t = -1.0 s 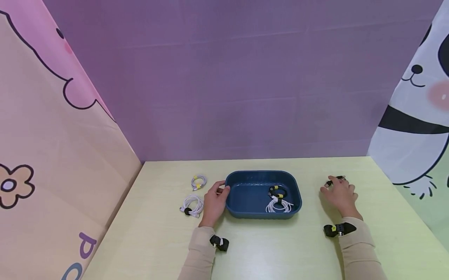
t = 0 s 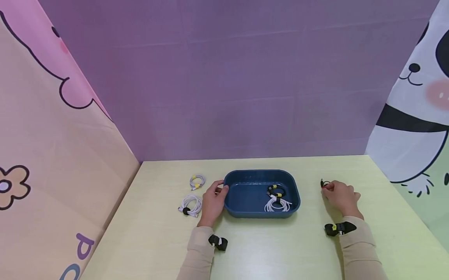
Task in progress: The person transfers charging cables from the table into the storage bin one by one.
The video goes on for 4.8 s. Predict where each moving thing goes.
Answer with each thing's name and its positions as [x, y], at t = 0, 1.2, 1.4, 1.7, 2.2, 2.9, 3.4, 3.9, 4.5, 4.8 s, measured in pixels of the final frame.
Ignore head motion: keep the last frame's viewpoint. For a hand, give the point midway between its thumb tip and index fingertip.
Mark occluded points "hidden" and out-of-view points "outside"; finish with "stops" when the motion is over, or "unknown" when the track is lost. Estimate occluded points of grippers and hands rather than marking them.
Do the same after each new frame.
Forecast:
coiled black cable with red tie: [326, 184] [322, 181] [322, 180] [320, 178] [318, 175] [315, 173] [312, 172] [307, 171] [298, 171] [294, 171]
right hand: [316, 190] [313, 186] [312, 185] [311, 184] [309, 181] [306, 179] [303, 178] [299, 176] [290, 176] [286, 177]

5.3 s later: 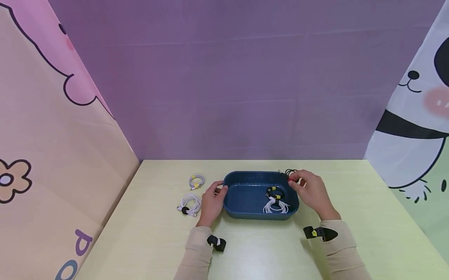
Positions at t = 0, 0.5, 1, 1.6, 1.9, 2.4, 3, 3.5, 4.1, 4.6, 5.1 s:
coiled black cable with red tie: [290, 175] [286, 176] [280, 178] [272, 181] [268, 184] [263, 188] [257, 190] [253, 195] [250, 197] [250, 200] [250, 203]
right hand: [282, 180] [278, 181] [272, 183] [264, 186] [261, 189] [256, 192] [251, 195] [247, 198] [245, 201] stops

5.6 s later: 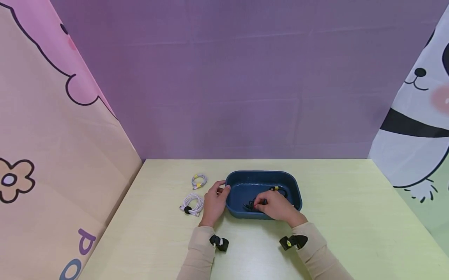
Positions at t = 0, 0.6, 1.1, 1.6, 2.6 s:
right hand: [248, 205] [249, 205] [254, 199] [283, 179] [288, 189]

